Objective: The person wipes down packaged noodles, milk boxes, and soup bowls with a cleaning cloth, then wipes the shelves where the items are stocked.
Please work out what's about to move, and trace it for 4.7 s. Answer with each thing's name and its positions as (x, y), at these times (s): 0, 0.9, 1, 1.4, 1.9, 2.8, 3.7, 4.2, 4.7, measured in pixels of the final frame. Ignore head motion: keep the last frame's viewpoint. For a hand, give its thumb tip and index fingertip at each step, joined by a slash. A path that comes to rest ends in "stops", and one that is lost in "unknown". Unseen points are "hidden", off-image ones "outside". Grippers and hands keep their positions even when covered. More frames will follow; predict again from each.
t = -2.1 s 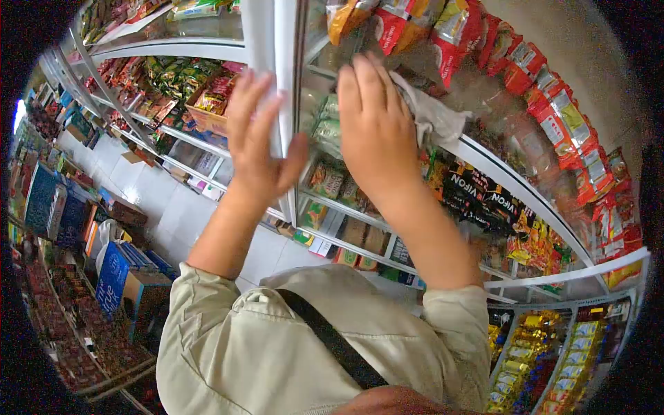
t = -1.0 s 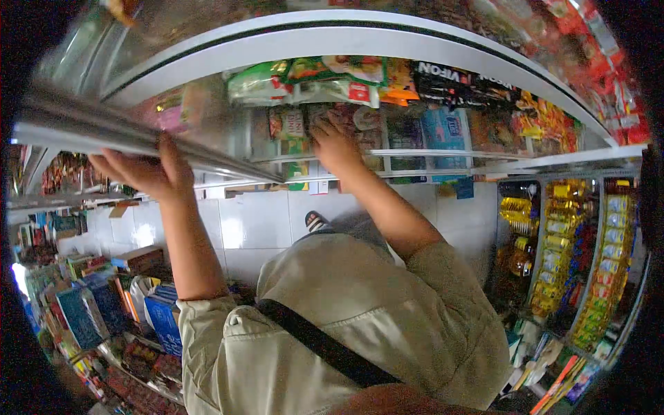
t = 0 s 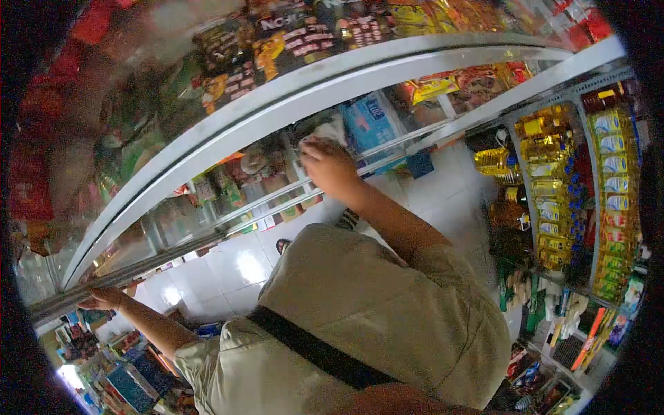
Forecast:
grey cleaning cloth: (324, 135) (262, 190) (271, 175) (312, 138) (171, 229) (245, 195) (229, 218) (223, 221) (220, 221)
white-framed glass cabinet door: (114, 280) (113, 281) (105, 282) (102, 283) (95, 290) (102, 285) stops
right hand: (310, 167)/(307, 157) (264, 215)/(249, 210) (277, 187)/(264, 174) (313, 151)/(320, 138) (176, 239)/(171, 232) (247, 208)/(241, 199) (237, 233)/(226, 227) (230, 236)/(221, 230) (227, 235)/(218, 231)

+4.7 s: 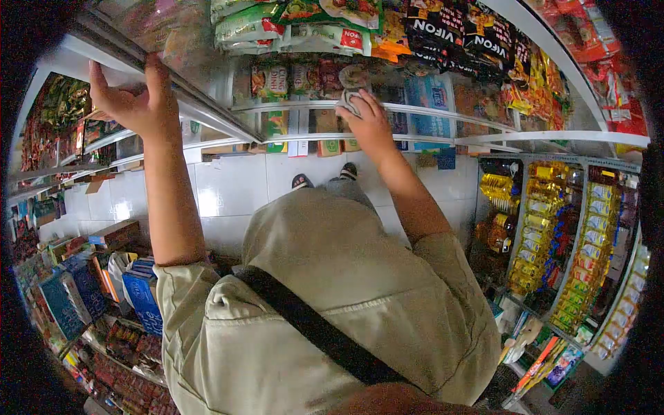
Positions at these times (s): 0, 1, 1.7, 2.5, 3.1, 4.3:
grey cleaning cloth: (352, 102) (341, 101) (479, 119) (592, 138) (568, 139) (566, 142)
white-framed glass cabinet door: (158, 81) (172, 83) (342, 79) (467, 123) stops
white-framed glass cabinet door: (555, 136) (555, 136) (555, 136) (549, 123) (551, 120) (565, 126)
left hand: (156, 55)/(95, 65) (154, 55)/(98, 64) (261, 48)/(180, 58) (467, 118)/(469, 103) (466, 117)/(467, 102) (461, 117)/(462, 102)
right hand: (350, 119)/(340, 110) (333, 118)/(334, 109) (474, 128)/(475, 118) (607, 140)/(606, 134) (567, 132)/(576, 140) (561, 140)/(568, 136)

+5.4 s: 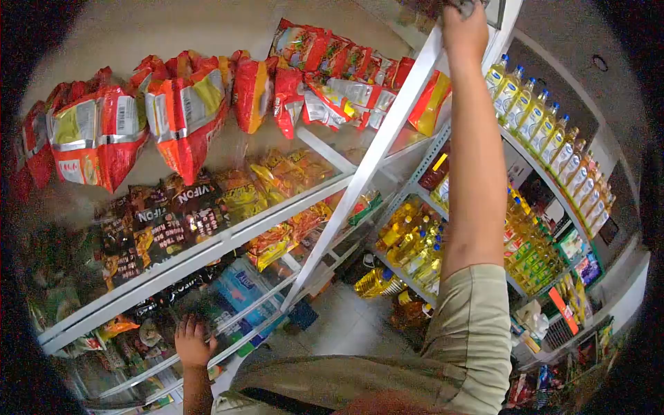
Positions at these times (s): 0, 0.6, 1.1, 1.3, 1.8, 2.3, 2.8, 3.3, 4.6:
grey cleaning cloth: (463, 6) (410, 104) (350, 195) (335, 223) (331, 265) (365, 154) (405, 131) (399, 125) (408, 135)
white-framed glass cabinet door: (384, 140) (379, 157) (370, 180) (356, 183) (328, 159) (316, 152) (299, 210) (282, 231) (314, 203)
left hand: (210, 335)/(199, 324) (209, 335)/(197, 325) (208, 332)/(196, 321) (244, 310)/(236, 295) (342, 226)/(333, 212) (347, 221)/(344, 216) (328, 231)/(317, 214) (319, 235)/(292, 231) (335, 220)/(324, 218)
right hand: (452, 7)/outside (390, 108)/(409, 100) (342, 206)/(367, 188) (327, 229)/(349, 212) (331, 270)/(331, 266) (374, 164)/(371, 155) (406, 132)/(403, 129) (404, 131)/(399, 127) (410, 138)/(412, 136)

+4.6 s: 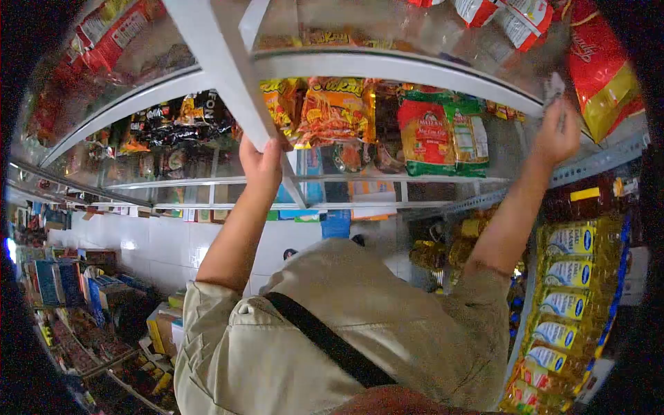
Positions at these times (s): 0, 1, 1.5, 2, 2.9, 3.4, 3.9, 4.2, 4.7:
grey cleaning cloth: (554, 91) (310, 164) (385, 169) (388, 171) (301, 147) (274, 129) (248, 154) (219, 158) (139, 158)
white-framed glass cabinet door: (241, 99) (271, 107) (255, 102) (231, 103) (277, 66) (305, 89) (274, 126) (264, 139) (259, 147)
left hand: (273, 137)/(273, 128) (284, 143)/(276, 123) (279, 139)/(272, 122) (273, 140)/(267, 126) (283, 153)/(269, 126) (266, 143)/(270, 118) (259, 172)/(253, 167) (226, 169)/(224, 172) (145, 162)/(142, 156)
right hand: (555, 99)/(561, 99) (306, 174)/(304, 165) (374, 177)/(376, 170) (379, 181)/(380, 174) (291, 128)/(281, 121) (282, 99)/(282, 97) (245, 109)/(254, 101) (241, 114)/(257, 100) (246, 112)/(247, 106)

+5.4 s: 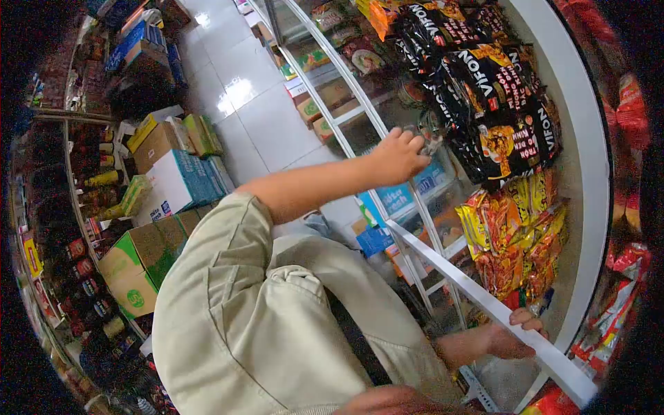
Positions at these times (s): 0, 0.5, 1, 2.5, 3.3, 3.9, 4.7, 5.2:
grey cleaning cloth: (427, 143) (395, 88) (373, 151) (365, 298) (239, 139) (236, 173) (224, 138) (260, 125)
white-framed glass cabinet door: (498, 311) (473, 294) (440, 278) (469, 318) (479, 295) hidden hidden hidden
Omachi instant noodle bowl: (412, 94) (412, 94) (412, 94) (412, 94) (412, 94) (397, 86) (129, 157) (106, 184)
left hand: (415, 170)/(422, 163) (387, 109)/(392, 103) (365, 176)/(366, 170) (345, 315)/(335, 291) (239, 145)/(239, 146) (240, 184)/(239, 181) (229, 144)/(237, 122) (203, 139)/(238, 122)
right hand: (539, 353)/(540, 327) (533, 347)/(540, 325) (523, 324)/(527, 305) (478, 320)/(484, 302) (400, 130)/(389, 130) (418, 93)/(406, 93) (282, 128)/(283, 127) (251, 135)/(244, 132)

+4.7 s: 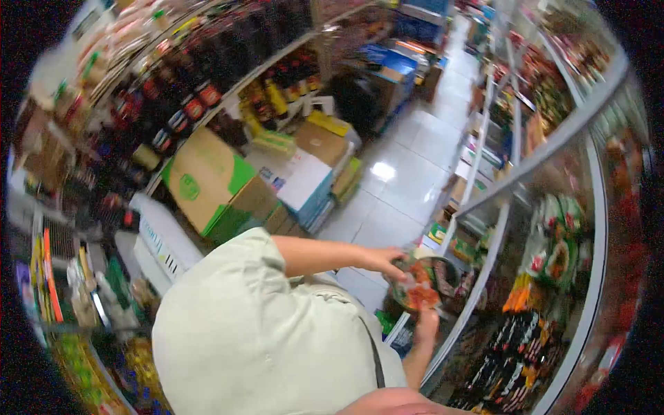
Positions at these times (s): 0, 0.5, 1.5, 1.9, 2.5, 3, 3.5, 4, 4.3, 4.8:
grey cleaning cloth: (399, 266) (422, 292) (464, 341) (442, 352) (439, 323) (451, 309) (440, 298) (418, 241) (416, 235) (415, 223)
Omachi instant noodle bowl: (422, 283) (426, 269) (427, 327) (428, 323) (416, 336) (420, 324) (418, 262) (383, 269) (384, 267) (408, 256)
left hand: (403, 281)/(411, 265) (401, 262)/(419, 275) (425, 289)/(442, 308) (422, 292)/(438, 294) (419, 309)/(427, 300) (421, 298)/(429, 285) (398, 231)/(418, 244) (387, 239)/(399, 257) (396, 241)/(402, 259) (408, 221)/(409, 230)
right hand: (422, 301)/(419, 295) (413, 289)/(406, 275) (459, 348)/(462, 335) (435, 349)/(453, 344) (431, 326)/(446, 319) (438, 309)/(452, 305) (434, 292)/(448, 284) (413, 248)/(412, 233) (424, 233)/(420, 224) (416, 276)/(420, 268)

